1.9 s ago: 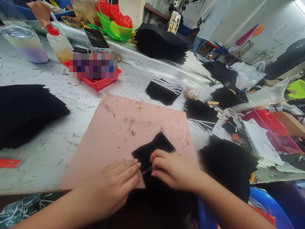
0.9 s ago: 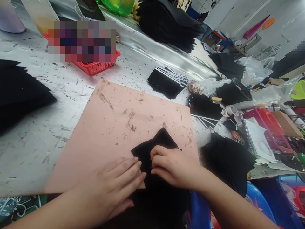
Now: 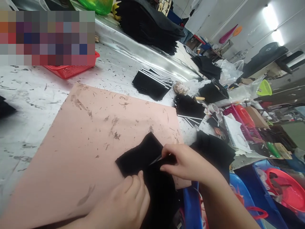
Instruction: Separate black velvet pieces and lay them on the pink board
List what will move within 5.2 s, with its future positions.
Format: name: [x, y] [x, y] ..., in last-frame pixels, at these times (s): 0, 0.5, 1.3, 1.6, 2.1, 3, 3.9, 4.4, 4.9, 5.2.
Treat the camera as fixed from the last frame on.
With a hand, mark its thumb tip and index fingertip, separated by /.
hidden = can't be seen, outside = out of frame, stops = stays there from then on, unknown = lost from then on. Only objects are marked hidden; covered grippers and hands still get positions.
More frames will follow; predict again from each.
large curved black velvet piece: [161, 192] [161, 185] [164, 187] [164, 189] [160, 191] [124, 135] stops
small black velvet piece: hidden hidden hidden hidden hidden [176, 139] [169, 166] [164, 166] [170, 173] [172, 174]
left hand: [144, 201]/[147, 185] [144, 196]/[147, 184] [151, 186]/[158, 170] [149, 185]/[158, 170] [152, 175]/[159, 164] [126, 105]/[125, 86] [165, 181]/[145, 184] [151, 185]/[144, 187] [159, 198]/[156, 197] [163, 198]/[159, 197]
right hand: [161, 167]/[162, 160] [167, 160]/[165, 147] [169, 149]/[169, 149] [169, 148]/[169, 150] [175, 135]/[174, 132] [185, 139]/[175, 128] [163, 189]/[159, 196] [171, 193]/[162, 203] [179, 202]/[170, 213] [182, 201]/[175, 216]

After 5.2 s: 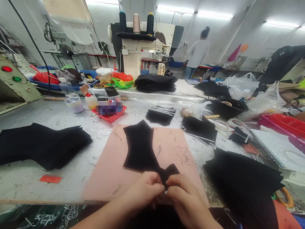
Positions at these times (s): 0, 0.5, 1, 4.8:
small black velvet piece: [168, 172] [168, 172] [169, 172] [153, 189]
left hand: [163, 189]/[160, 188] [163, 188]/[160, 188] [160, 191]/[157, 193] [141, 178]/[140, 178]

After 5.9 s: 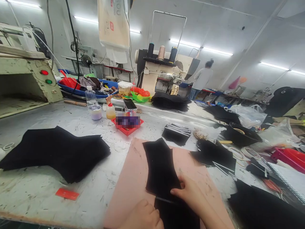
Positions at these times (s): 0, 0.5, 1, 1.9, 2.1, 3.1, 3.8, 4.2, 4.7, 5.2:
large curved black velvet piece: [162, 172] [163, 171] [169, 170] [169, 177] [171, 176] [173, 175] [171, 174] [171, 174] [173, 177] [173, 176]
small black velvet piece: [176, 216] [179, 220] [177, 225] [181, 228] [181, 227] [187, 228] [187, 223] [189, 227] [175, 220] [189, 227]
left hand: [158, 213]/[155, 226] [159, 217]/[162, 222] outside/[162, 224] outside/[164, 217] outside/[165, 217] outside/[176, 215] outside/[182, 219] outside/[187, 221] outside/[199, 221] outside/[184, 218]
right hand: [176, 190]/[177, 186] [167, 176]/[161, 165] [170, 179]/[165, 170] [173, 187]/[169, 177] [172, 188]/[168, 177] [190, 190]/[185, 175] [188, 189]/[184, 175] [188, 188]/[184, 176] [193, 187]/[189, 179] [209, 218]/[194, 202]

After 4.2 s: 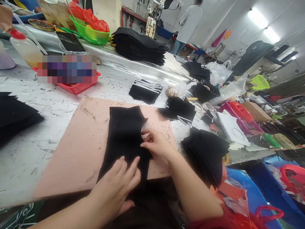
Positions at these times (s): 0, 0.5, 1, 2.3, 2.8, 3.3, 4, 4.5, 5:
small black velvet piece: [138, 175] [125, 174] [136, 176] hidden hidden hidden hidden hidden hidden
small black velvet piece: hidden hidden hidden hidden hidden [171, 103] [139, 143] [130, 150] [138, 146]
left hand: [135, 203]/[139, 170] [149, 206]/[149, 167] [135, 191]/[133, 171] unknown
right hand: [142, 145]/[140, 135] [148, 144]/[145, 138] [155, 165]/[145, 156] unknown

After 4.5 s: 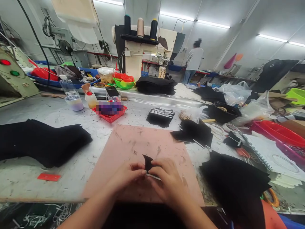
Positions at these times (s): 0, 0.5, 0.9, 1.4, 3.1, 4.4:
small black velvet piece: [150, 165] [156, 163] [157, 162] [155, 163] [123, 132] [123, 132]
small black velvet piece: hidden hidden hidden hidden [185, 122] [155, 177]
left hand: [150, 172]/[145, 171] [146, 175]/[145, 164] [145, 175]/[146, 164] [148, 172]/[144, 164] [107, 122]/[104, 121] [151, 182]/[147, 180]
right hand: [153, 173]/[150, 173] [151, 174]/[147, 180] [153, 175]/[149, 179] [156, 173]/[149, 179] [190, 127]/[185, 125] [158, 168]/[149, 168]

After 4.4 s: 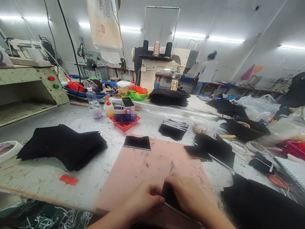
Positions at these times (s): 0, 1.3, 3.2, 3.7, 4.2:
small black velvet piece: [171, 194] [181, 187] [173, 183] [178, 185] [180, 189]
left hand: [166, 200]/[162, 196] [160, 200]/[163, 189] [152, 187]/[157, 180] [150, 206]/[164, 185] [155, 207]/[167, 202]
right hand: [175, 184]/[164, 183] [173, 201]/[167, 206] [271, 193]/[257, 184] unknown

